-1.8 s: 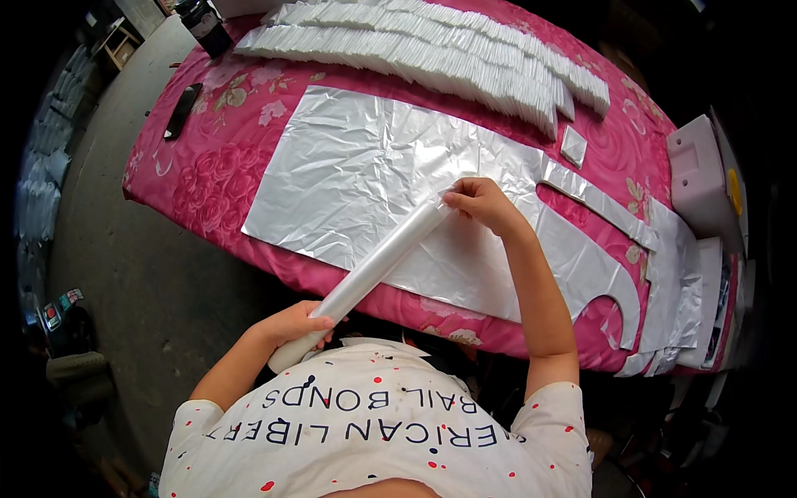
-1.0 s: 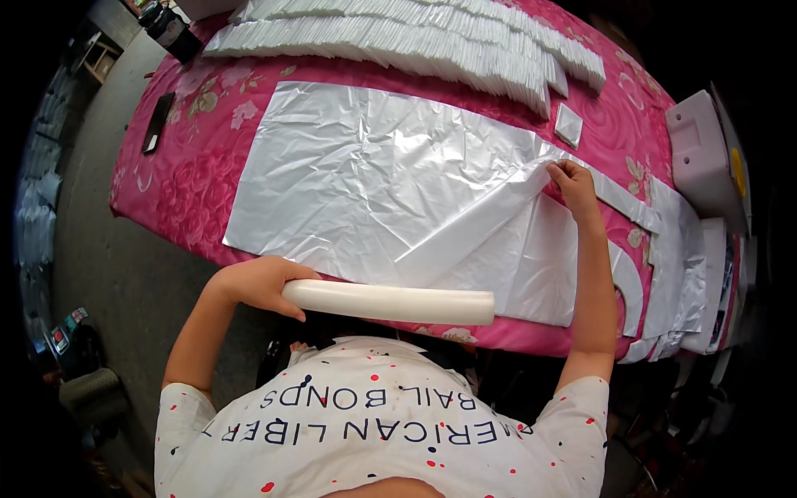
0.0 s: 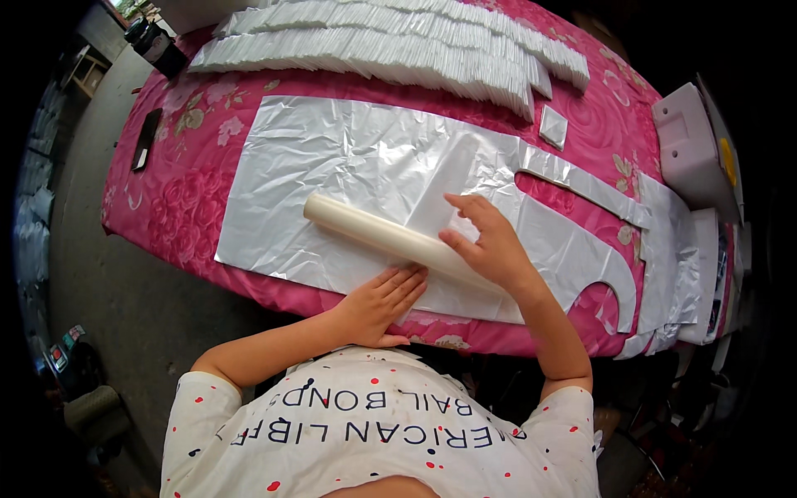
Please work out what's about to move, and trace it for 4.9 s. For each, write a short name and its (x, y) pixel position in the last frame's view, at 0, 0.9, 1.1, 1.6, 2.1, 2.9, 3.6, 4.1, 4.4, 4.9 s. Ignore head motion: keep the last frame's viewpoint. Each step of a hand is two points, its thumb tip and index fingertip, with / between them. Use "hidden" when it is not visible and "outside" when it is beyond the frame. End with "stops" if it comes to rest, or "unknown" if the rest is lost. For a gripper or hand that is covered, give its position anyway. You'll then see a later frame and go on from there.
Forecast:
cream plastic rolling tube: (417, 248) (433, 245) (447, 171) (451, 160) stops
thin white plastic apron: (427, 222) (429, 227) (427, 240) (422, 249) (425, 258) (436, 221) (436, 231) (425, 266) (428, 224) (441, 230)
left hand: (410, 341)/(420, 283) (403, 329)/(429, 304) (401, 328)/(428, 306) (382, 340)/(403, 328) (395, 320)/(420, 263) (425, 285)/(425, 232) (408, 250)/(425, 226) (400, 277)/(416, 243) (411, 235)/(397, 197) (442, 263)/(440, 202)
right hand: (447, 229)/(450, 194) (457, 257)/(445, 229) (464, 188)/(454, 156) (440, 286)/(418, 264) (434, 282)/(422, 267) (439, 235)/(442, 246) (453, 235)/(437, 214) (444, 265)/(437, 255) (442, 237)/(442, 246) (441, 234)/(442, 245)

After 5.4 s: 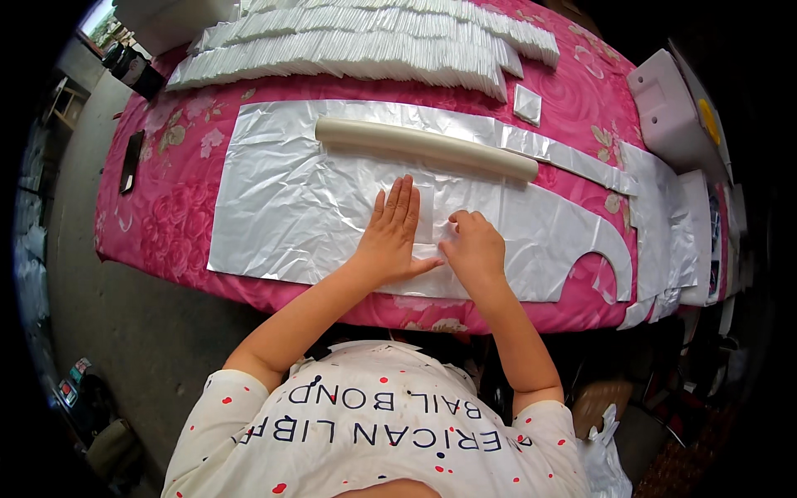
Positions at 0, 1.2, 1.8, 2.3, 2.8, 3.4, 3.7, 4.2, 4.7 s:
cream plastic rolling tube: (428, 147) (428, 147) (422, 152) (453, 218) (477, 231) (477, 232) (477, 232) (477, 232) (487, 233)
thin white plastic apron: (428, 218) (536, 103) stops
thin white plastic apron: (369, 199) (369, 199) (369, 199) (369, 199) (517, 218) (505, 216) (509, 217) (554, 227) (422, 218)
left hand: (435, 258)/(412, 187) (364, 298)/(367, 268) (372, 281)/(378, 251) (465, 286)/(470, 228) (480, 301)/(497, 258) (479, 300)/(497, 259) (480, 301)/(498, 259) (481, 300)/(499, 256) (364, 213)/(365, 216)
right hand: (438, 241)/(451, 216) (543, 107)/(539, 109) (493, 178)/(500, 148) (513, 265)/(523, 235) (615, 261)/(619, 258) (615, 276)/(621, 273) (618, 272)/(626, 268) (615, 264)/(620, 267) (454, 316)/(470, 290)

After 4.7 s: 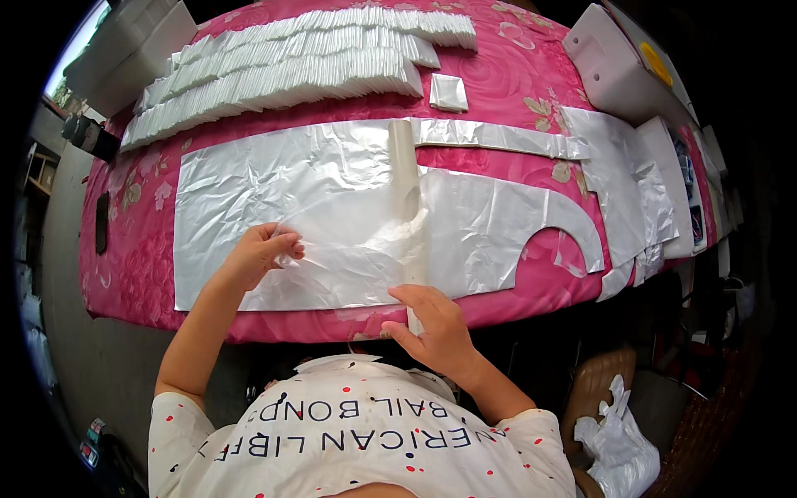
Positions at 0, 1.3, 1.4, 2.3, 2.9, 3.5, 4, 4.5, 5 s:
cream plastic rolling tube: (411, 233) (404, 235) (404, 235) (404, 235) (411, 237) (371, 241) (246, 254) (197, 248) (257, 213)
thin white plastic apron: (355, 230) (340, 212) (342, 210) (312, 213) (313, 208) (310, 220) (242, 237) (207, 233) (272, 184)
left hand: (294, 238)/(298, 240) (384, 252)/(384, 209) (384, 252)/(384, 209) (395, 253)/(395, 209) (364, 139)/(388, 146) (254, 178)/(279, 166) (171, 327)/(187, 309) (228, 332)/(198, 312) (220, 297)/(260, 287)
right hand: (389, 322)/(398, 293) (453, 120)/(433, 125) (464, 120)/(445, 117) (215, 261)/(213, 238) (398, 314)/(425, 255) (349, 301)/(331, 255) (263, 264)/(242, 238) (179, 243)/(184, 199) (219, 211)/(237, 182)

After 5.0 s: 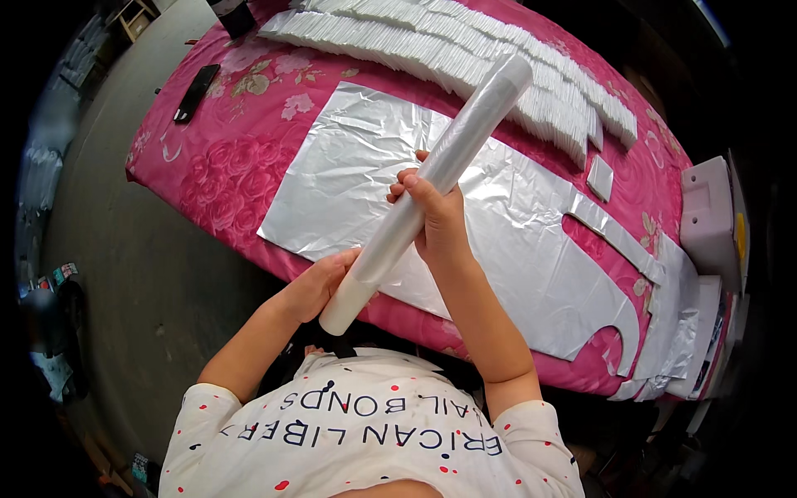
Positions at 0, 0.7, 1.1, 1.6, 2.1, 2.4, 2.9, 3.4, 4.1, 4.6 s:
cream plastic rolling tube: (427, 194) (415, 287) (406, 295) (338, 338) (465, 276) (466, 270) (466, 270) (466, 270) (466, 270) (485, 265)
thin white plastic apron: (442, 172) (444, 269) (438, 279) (519, 258) (474, 255) (485, 247) (481, 243) (482, 244) (481, 242) (487, 236)
left hand: (348, 256)/(380, 260) (364, 328)/(370, 331) (363, 337)/(367, 331) (285, 356)/(294, 361) (446, 297)/(462, 263) (427, 349)/(458, 307) (434, 356)/(461, 309) (434, 355)/(458, 311) unknown
right hand: (409, 175)/(420, 152) (541, 201)/(534, 196) (507, 231)/(503, 237) (586, 218)/(584, 223) (530, 199)/(529, 204) (530, 200)/(527, 201) (506, 252)/(517, 224) (528, 183)/(521, 193) (537, 190)/(535, 186) (485, 281)/(495, 249)

